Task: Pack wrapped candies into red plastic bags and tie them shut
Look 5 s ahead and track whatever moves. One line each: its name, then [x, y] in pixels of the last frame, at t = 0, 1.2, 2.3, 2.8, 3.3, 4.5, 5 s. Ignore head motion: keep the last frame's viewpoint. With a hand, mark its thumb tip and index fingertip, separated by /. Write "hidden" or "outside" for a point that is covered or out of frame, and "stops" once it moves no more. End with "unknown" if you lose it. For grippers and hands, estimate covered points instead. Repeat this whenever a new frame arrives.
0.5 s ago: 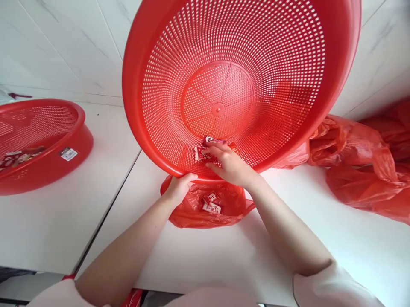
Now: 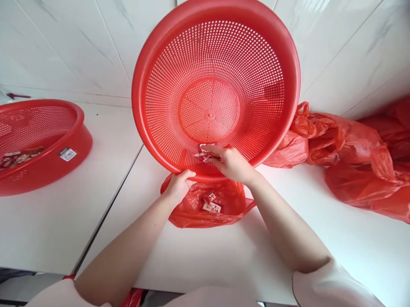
red plastic colander basket: [215, 92] [225, 82] [213, 80] [211, 83] [207, 88] [210, 88] [183, 100]
red candy packet with white ends: [205, 154] [204, 160] [210, 161] [204, 195] stops
orange-red wrapped candy: [220, 146] [220, 146] [220, 146] [220, 146] [206, 165] [213, 210] [213, 210]
left hand: [196, 172]/[197, 162] [197, 173]/[200, 160] [192, 169]/[195, 156] [192, 169]/[194, 163] [190, 168]/[194, 165] [190, 168]/[196, 163] [180, 163]/[188, 160]
right hand: [209, 159]/[200, 149] [201, 163]/[200, 160] [208, 150]/[209, 158] [205, 158]/[210, 166] [213, 162]/[206, 163] [212, 175]/[201, 167] [212, 182]/[214, 180]

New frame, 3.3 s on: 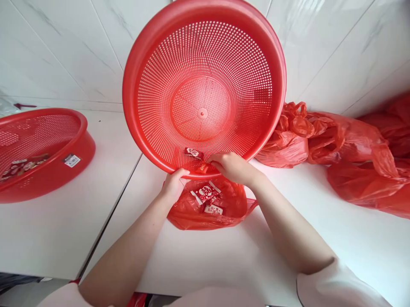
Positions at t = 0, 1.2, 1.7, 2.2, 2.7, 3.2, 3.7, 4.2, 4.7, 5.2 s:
red plastic colander basket: [204, 92] [207, 92] [180, 102] [221, 100] [164, 93] [216, 39] outside outside hidden outside
red colander basket with white sticker: [38, 153] [38, 153] [38, 153] [38, 153] [38, 153] [38, 153] [109, 138] [145, 129] [167, 132] [183, 134]
orange-red wrapped candy: [205, 167] [213, 212] [213, 212] [213, 212] [213, 212] [213, 212] [213, 212] [213, 212] [213, 212] hidden
small red candy with white label: [193, 153] [193, 153] [193, 153] [197, 160] [200, 190] stops
left hand: [190, 170]/[194, 167] [190, 171]/[196, 165] [180, 166]/[187, 162] [193, 176]/[196, 170] [170, 163]/[166, 169] [142, 169]/[158, 156] unknown
right hand: [213, 164]/[206, 165] [212, 177]/[200, 170] [211, 184]/[213, 182] [202, 170]/[196, 160] [217, 174]/[204, 163] [255, 130]/[269, 106] [301, 107]/[336, 75] [301, 110]/[335, 77] [181, 168]/[186, 145] [67, 196]/[77, 168]

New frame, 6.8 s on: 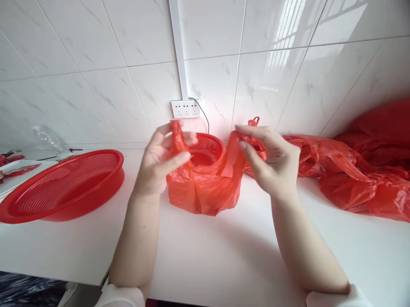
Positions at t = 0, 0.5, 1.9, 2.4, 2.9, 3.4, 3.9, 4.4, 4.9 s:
red plastic bag: [205, 185] [202, 196] [210, 186] [207, 180] [210, 169] [212, 191] [251, 190] outside [373, 189]
left hand: [192, 160]/[186, 130] [207, 154]/[214, 171] [201, 159]/[217, 155] [183, 149]/[190, 139] [178, 156]/[182, 164] [189, 167]/[190, 165] [185, 162]/[187, 158] [187, 166]/[189, 161] [186, 168]/[188, 164]
right hand: [244, 145]/[236, 131] [219, 162]/[211, 158] [213, 168]/[211, 165] [234, 139]/[235, 147] [261, 129]/[268, 144] [220, 166]/[220, 164] [267, 189]/[259, 188] outside [320, 141]/[319, 141]

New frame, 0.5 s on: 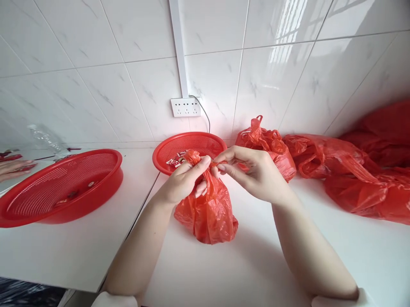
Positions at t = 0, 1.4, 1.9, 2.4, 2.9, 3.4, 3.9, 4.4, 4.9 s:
red plastic bag: [207, 207] [215, 193] [211, 187] [214, 174] [214, 195] [258, 195] outside [404, 199] [404, 199]
left hand: [210, 156]/[217, 174] [203, 161]/[220, 156] [183, 150]/[191, 138] [178, 157]/[183, 165] [190, 169]/[191, 166] [186, 163]/[187, 159] [187, 167]/[190, 162] [186, 169]/[188, 165] [186, 175]/[190, 172]
right hand: [223, 164]/[215, 160] [216, 171]/[213, 167] [239, 139]/[239, 148] [267, 128]/[275, 144] [223, 167]/[223, 165] [273, 192]/[264, 190] outside [329, 141]/[327, 141] [286, 122]/[281, 123]

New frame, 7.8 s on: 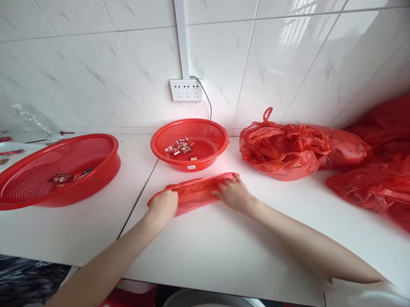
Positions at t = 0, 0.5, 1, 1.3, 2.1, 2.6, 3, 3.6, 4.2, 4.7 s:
red colander basket with white sticker: [190, 144] [190, 144] [190, 144] [188, 142] [191, 127] [191, 125] [190, 124] [175, 118] [180, 121] [204, 127]
red candy packet with white ends: hidden hidden hidden hidden [190, 155] [189, 165] [199, 163] [201, 170] [200, 191] [200, 191]
dark red wrapped candy: hidden hidden hidden hidden hidden hidden hidden hidden [197, 164] [195, 174]
left hand: [176, 198]/[175, 204] [191, 213]/[187, 187] [173, 158]/[172, 176] [171, 161]/[177, 165] [185, 176]/[188, 173] unknown
right hand: [215, 192]/[219, 193] [216, 205]/[205, 189] [217, 189]/[206, 172] [215, 173]/[204, 164] [201, 172]/[198, 162] [193, 185]/[187, 165] [199, 167]/[195, 163] [199, 174]/[197, 164] [199, 179]/[198, 181] [199, 180]/[193, 172]

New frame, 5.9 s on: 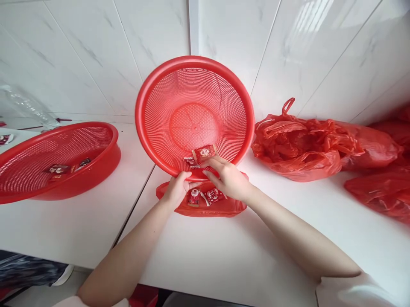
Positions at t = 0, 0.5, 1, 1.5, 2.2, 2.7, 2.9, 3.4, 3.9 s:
red colander basket with white sticker: [195, 119] [204, 114] [190, 108] [205, 111] [199, 108] [211, 112] [208, 110] [203, 107] [180, 96]
slim red and white wrapped candy: [192, 162] [203, 166] [206, 165] [202, 195] [202, 195] [202, 195] [202, 195] [202, 195] hidden
small red wrapped candy: hidden hidden hidden [213, 164] [219, 165] [213, 196] [213, 196] [213, 196] hidden
red candy packet with gold ends: [204, 153] [204, 153] [204, 153] [204, 153] [204, 153] [210, 155] [213, 167] [217, 158] [202, 186]
left hand: [192, 172]/[196, 165] [194, 174]/[197, 167] [186, 170]/[188, 163] [193, 174]/[197, 165] [190, 172]/[192, 170] [195, 176]/[198, 175] unknown
right hand: [206, 173]/[199, 167] [206, 171]/[200, 166] [212, 171]/[204, 165] [216, 170]/[208, 165] [215, 171]/[207, 165] [215, 163]/[210, 156] [212, 175]/[207, 162] [219, 156]/[212, 157] [207, 188]/[199, 185]

